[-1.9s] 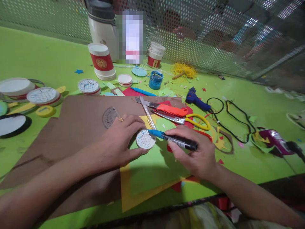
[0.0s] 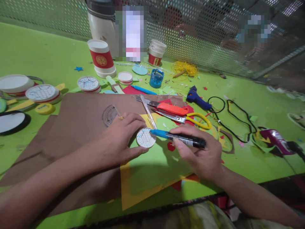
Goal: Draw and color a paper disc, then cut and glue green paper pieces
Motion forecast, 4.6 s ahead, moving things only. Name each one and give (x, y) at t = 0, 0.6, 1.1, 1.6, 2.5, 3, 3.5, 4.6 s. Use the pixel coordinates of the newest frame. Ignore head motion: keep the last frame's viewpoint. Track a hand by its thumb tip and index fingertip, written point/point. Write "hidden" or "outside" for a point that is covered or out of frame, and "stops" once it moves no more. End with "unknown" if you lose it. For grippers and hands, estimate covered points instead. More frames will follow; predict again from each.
black marker with blue tip: (178, 137) (175, 138) (177, 137) (175, 138) (181, 132) (183, 130) (184, 127) hidden
left hand: (147, 147)/(147, 130) (147, 147)/(148, 130) (147, 147)/(148, 130) (147, 147)/(147, 130) (151, 153)/(145, 129) (148, 149)/(141, 132) (145, 148)/(147, 127) (139, 144)/(148, 131)
right hand: (174, 140)/(171, 136) (172, 140)/(168, 136) (175, 139)/(171, 135) (172, 140)/(168, 137) (179, 135)/(177, 129) (181, 132)/(178, 127) (182, 129)/(179, 123) unknown

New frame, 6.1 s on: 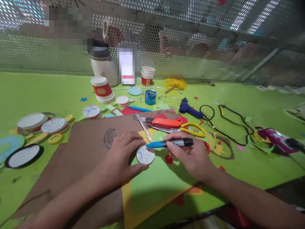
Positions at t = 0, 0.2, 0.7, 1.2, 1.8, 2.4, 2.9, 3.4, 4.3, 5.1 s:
black marker with blue tip: (170, 144) (168, 146) (167, 149) (165, 150) (168, 151) (166, 152) (168, 151) (167, 152) (168, 150) (169, 151)
right hand: (168, 145)/(165, 143) (165, 149)/(163, 145) (166, 153)/(162, 147) (163, 154)/(160, 149) (166, 154)/(162, 150) (167, 156)/(160, 151) (168, 154)/(163, 151) (167, 156)/(161, 153) (168, 154)/(163, 149) (169, 155)/(164, 151)

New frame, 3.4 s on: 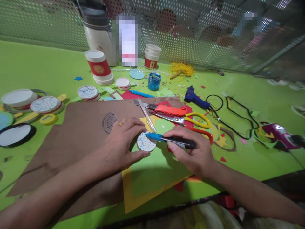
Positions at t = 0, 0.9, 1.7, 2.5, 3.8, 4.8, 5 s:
black marker with blue tip: (170, 140) (172, 138) (173, 139) (175, 139) (176, 140) (175, 140) (178, 140)
right hand: (170, 144)/(164, 140) (171, 142)/(166, 137) (172, 143)/(168, 139) (174, 142)/(169, 139) (174, 143)/(169, 140) (173, 143)/(169, 140) (175, 143)/(171, 140)

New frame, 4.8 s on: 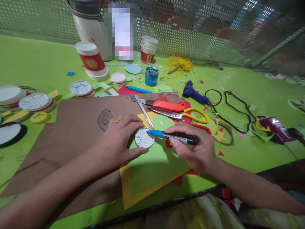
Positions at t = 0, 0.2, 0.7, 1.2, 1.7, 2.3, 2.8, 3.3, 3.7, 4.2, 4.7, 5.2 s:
black marker with blue tip: (173, 136) (176, 136) (173, 137) (173, 137) (176, 133) (175, 134) (172, 136) (173, 137) (177, 136) (181, 127) (175, 127) (171, 129)
right hand: (171, 139)/(166, 136) (173, 139)/(169, 136) (172, 139)/(167, 136) (172, 139)/(167, 136) (173, 137)/(170, 132) (174, 137)/(169, 134) (171, 139)/(166, 137) (173, 139)/(168, 137) (174, 138)/(170, 136) (179, 130)/(176, 124) (170, 127)/(172, 127) (167, 131)/(169, 129)

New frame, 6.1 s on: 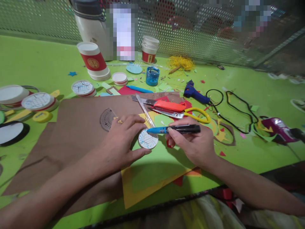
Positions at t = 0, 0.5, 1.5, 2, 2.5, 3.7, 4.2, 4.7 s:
black marker with blue tip: (173, 130) (175, 130) (176, 130) (170, 135) (173, 131) (179, 123) (173, 130) (170, 134)
white paper disc with line pattern: (148, 139) (148, 139) (148, 139) (143, 142) (140, 139) (145, 140) (147, 139) (148, 139)
left hand: (148, 148)/(148, 130) (148, 148)/(147, 130) (148, 148)/(148, 129) (141, 156)/(144, 135) (135, 152)/(142, 130) (141, 147)/(146, 131) (145, 146)/(147, 129) (146, 147)/(147, 129)
right hand: (169, 132)/(170, 129) (169, 132)/(171, 129) (171, 131)/(172, 130) (166, 136)/(163, 133) (167, 131)/(163, 132) (179, 124)/(173, 121) (171, 133)/(167, 129) (166, 138)/(163, 133)

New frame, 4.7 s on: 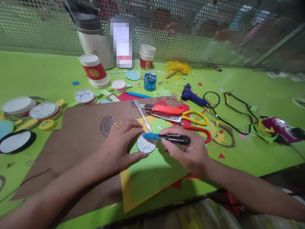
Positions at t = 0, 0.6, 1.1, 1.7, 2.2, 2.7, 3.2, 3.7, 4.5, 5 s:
black marker with blue tip: (166, 138) (168, 138) (171, 138) (173, 136) (170, 137) (169, 136) (168, 138) (179, 126) (154, 72) (158, 67)
left hand: (145, 151)/(146, 134) (146, 151)/(146, 134) (146, 151)/(146, 134) (146, 152)/(146, 134) (146, 152)/(146, 134) (146, 151)/(146, 134) (146, 151)/(146, 134) (143, 151)/(145, 135) (139, 150)/(144, 138) (138, 151)/(144, 137)
right hand: (163, 142)/(160, 137) (164, 140)/(162, 138) (167, 140)/(165, 138) (169, 138)/(166, 135) (166, 138)/(164, 136) (166, 140)/(163, 136) (164, 142)/(161, 138) (177, 128)/(173, 124) (148, 69)/(149, 68) (155, 59)/(155, 60)

